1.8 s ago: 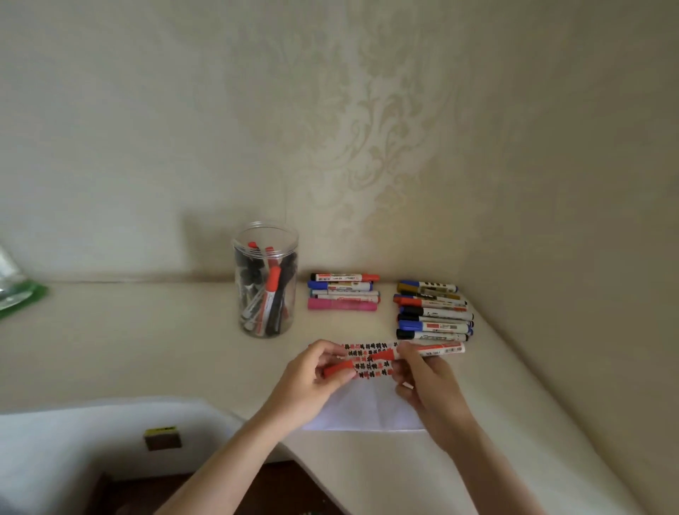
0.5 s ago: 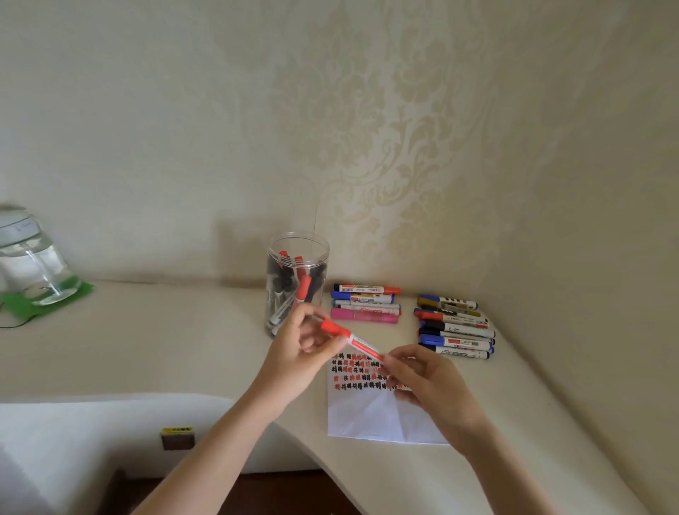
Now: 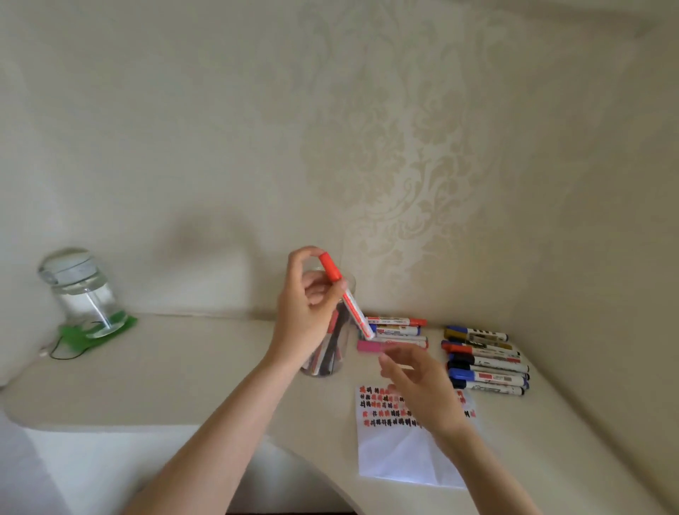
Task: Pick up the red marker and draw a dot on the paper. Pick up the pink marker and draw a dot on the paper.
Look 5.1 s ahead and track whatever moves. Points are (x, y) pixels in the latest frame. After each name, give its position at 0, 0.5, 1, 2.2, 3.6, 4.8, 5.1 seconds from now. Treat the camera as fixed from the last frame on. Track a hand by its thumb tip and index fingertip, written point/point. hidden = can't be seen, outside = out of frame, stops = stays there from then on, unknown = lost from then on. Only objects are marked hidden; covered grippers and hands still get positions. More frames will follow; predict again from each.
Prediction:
red marker: (347, 296) (326, 289) (316, 283) hidden hidden hidden hidden
pink marker: (382, 347) (382, 347) (382, 347) (406, 347) (441, 415) (456, 391) (452, 392)
left hand: (345, 281)/(327, 258) (325, 275)/(325, 258) (312, 263)/(310, 257) (396, 360)/(401, 353) (430, 429)/(432, 414) (418, 432)/(404, 395) (418, 430)/(403, 397)
right hand: (380, 355)/(380, 352) (396, 378)/(394, 375) (400, 357)/(398, 355) (404, 357)/(398, 334) (428, 403)/(421, 426) (427, 396)/(425, 402) (426, 396)/(423, 402)

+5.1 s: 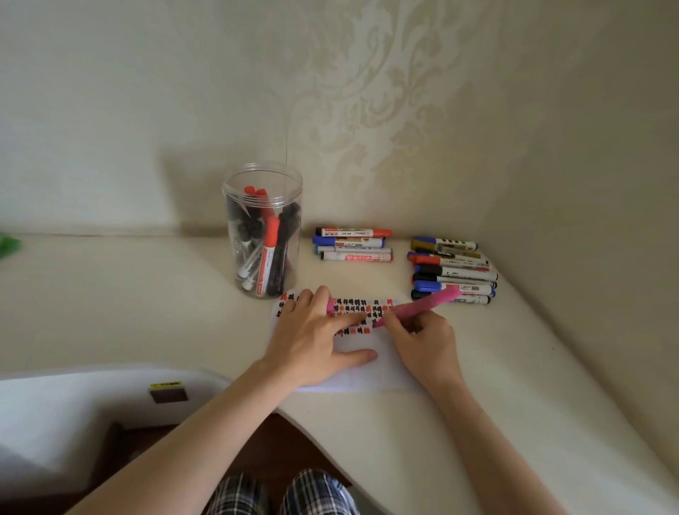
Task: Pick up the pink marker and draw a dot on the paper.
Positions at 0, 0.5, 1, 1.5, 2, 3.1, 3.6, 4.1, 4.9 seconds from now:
pink marker: (417, 307) (419, 306) (419, 308) (428, 296) (398, 299) (358, 298) (390, 316) (472, 309) (489, 333)
left hand: (378, 349)/(364, 314) (377, 347)/(362, 313) (377, 349)/(364, 313) (336, 320)/(337, 300) (344, 324)/(337, 306) (336, 315)/(336, 300) (358, 308)/(361, 302) (367, 356)/(369, 323) (338, 352)/(338, 321)
right hand: (389, 313)/(385, 319) (389, 313)/(387, 319) (389, 313)/(386, 320) (396, 298)/(394, 305) (382, 288)/(373, 310) (346, 293)/(345, 306) (384, 318)/(385, 303) (460, 307)/(458, 297) (371, 268)/(355, 243)

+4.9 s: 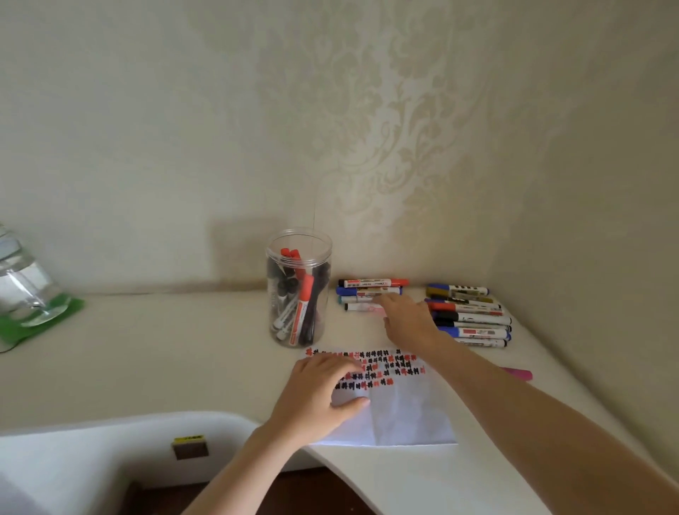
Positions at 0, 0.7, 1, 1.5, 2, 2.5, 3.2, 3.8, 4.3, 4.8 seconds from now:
white marker with pink label: (371, 307) (418, 339) (433, 372) (434, 367) (475, 362) (462, 360) (440, 356) (442, 358) (441, 358) (468, 361)
left hand: (369, 396)/(366, 367) (370, 387)/(368, 356) (396, 371)/(393, 344) (415, 380)/(406, 380) (399, 410)/(392, 366) (406, 403)/(391, 360) (406, 404)/(390, 362) (405, 403)/(390, 361) (404, 403)/(389, 361) (358, 352)/(372, 336)
right hand: (391, 315)/(375, 292) (412, 334)/(402, 348) (405, 366)/(404, 371) (424, 357)/(418, 386) (443, 356)/(445, 367) (421, 354)/(424, 381) (409, 363)/(413, 383) (410, 361)/(415, 382) (411, 365)/(417, 385) (442, 346)/(428, 353)

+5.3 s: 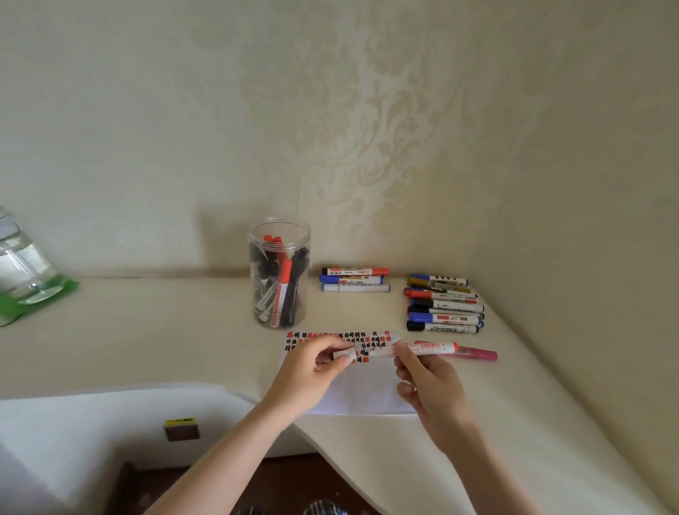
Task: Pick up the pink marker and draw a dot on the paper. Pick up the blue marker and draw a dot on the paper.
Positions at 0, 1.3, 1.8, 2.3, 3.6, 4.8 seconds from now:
white marker with pink label: (408, 348) (395, 354) (406, 356) (455, 352) (462, 347) (462, 347)
blue marker: (351, 280) (351, 280) (351, 280) (351, 280) (350, 298) (401, 328)
left hand: (350, 354)/(357, 345) (361, 354)/(369, 347) (371, 356)/(374, 334) (367, 360)/(360, 346) (347, 349)/(350, 339) (355, 337)/(357, 316)
right hand: (396, 344)/(388, 360) (406, 349)/(389, 362) (405, 366)/(404, 355) (447, 364)/(445, 345) (356, 291)/(355, 278) (392, 322)/(397, 323)

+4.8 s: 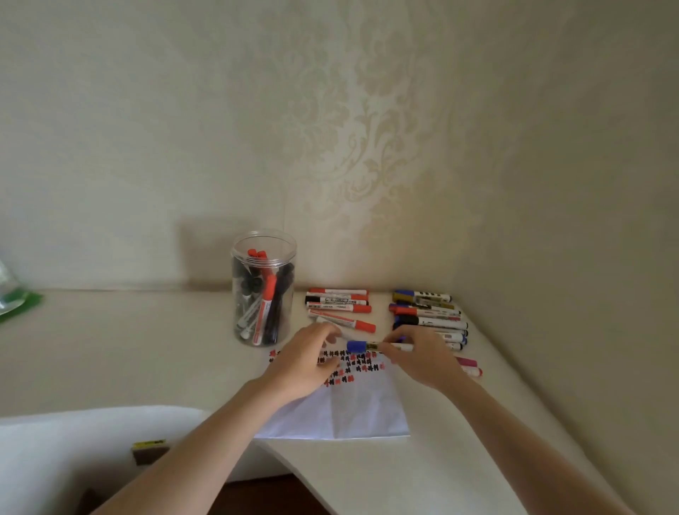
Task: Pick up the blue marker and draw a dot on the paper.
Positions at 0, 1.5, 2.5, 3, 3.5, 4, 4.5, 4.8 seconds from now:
left hand: (340, 356)/(343, 333) (362, 374)/(347, 356) (366, 400)/(352, 362) (366, 401)/(352, 362) (367, 400)/(352, 361) (366, 400)/(352, 362) (315, 361)/(322, 342) (319, 359)/(327, 333)
right hand: (378, 340)/(383, 342) (370, 342)/(363, 359) (371, 356)/(375, 370) (369, 358)/(374, 371) (368, 359)/(371, 369) (370, 362)/(376, 375) (370, 351)/(374, 362) (370, 345)/(370, 349)

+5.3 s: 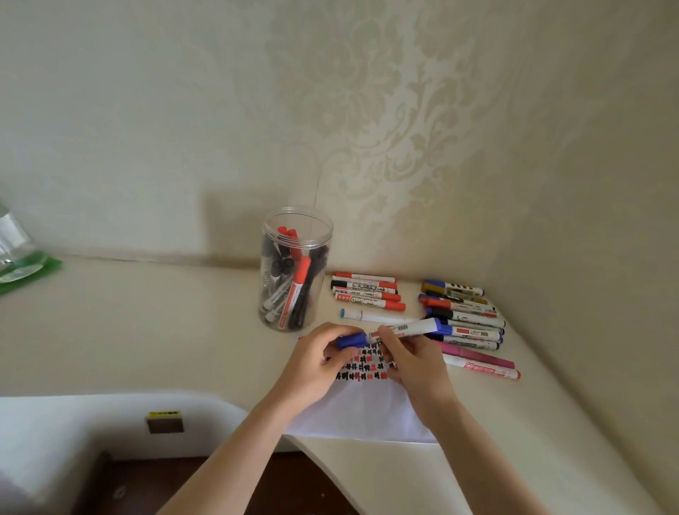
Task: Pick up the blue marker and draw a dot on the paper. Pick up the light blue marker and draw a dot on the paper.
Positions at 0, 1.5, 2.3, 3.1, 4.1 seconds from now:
blue marker: (399, 331) (503, 380) (528, 392) stops
white marker with light blue ends: (379, 317) (379, 317) (378, 318) (431, 363) (463, 353)
left hand: (353, 349)/(362, 328) (371, 381)/(377, 355) (366, 365)/(377, 359) (404, 363)/(394, 335) (403, 372)/(398, 342)
right hand: (380, 327)/(377, 337) (471, 374)/(470, 358) (382, 317)/(381, 303) (428, 361)/(425, 357) (441, 343)/(425, 355)

